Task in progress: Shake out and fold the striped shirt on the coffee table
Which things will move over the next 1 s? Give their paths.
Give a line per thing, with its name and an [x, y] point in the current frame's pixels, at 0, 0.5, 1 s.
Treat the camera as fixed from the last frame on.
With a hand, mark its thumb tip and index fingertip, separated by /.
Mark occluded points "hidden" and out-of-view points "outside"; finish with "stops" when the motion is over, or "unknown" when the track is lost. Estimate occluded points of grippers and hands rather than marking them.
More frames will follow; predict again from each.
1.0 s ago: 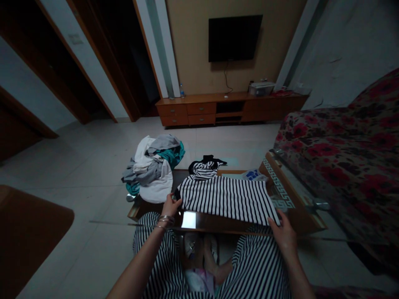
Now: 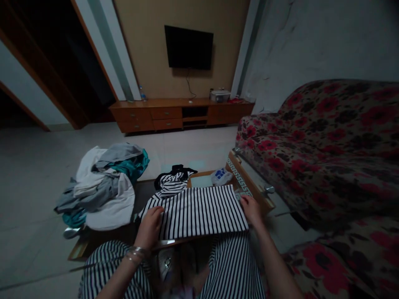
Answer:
left hand: [160, 216]/[165, 211] [190, 216]/[193, 205] [190, 222]/[193, 208]
right hand: [242, 199]/[240, 197] [230, 193]/[227, 192] [228, 186]/[228, 185]

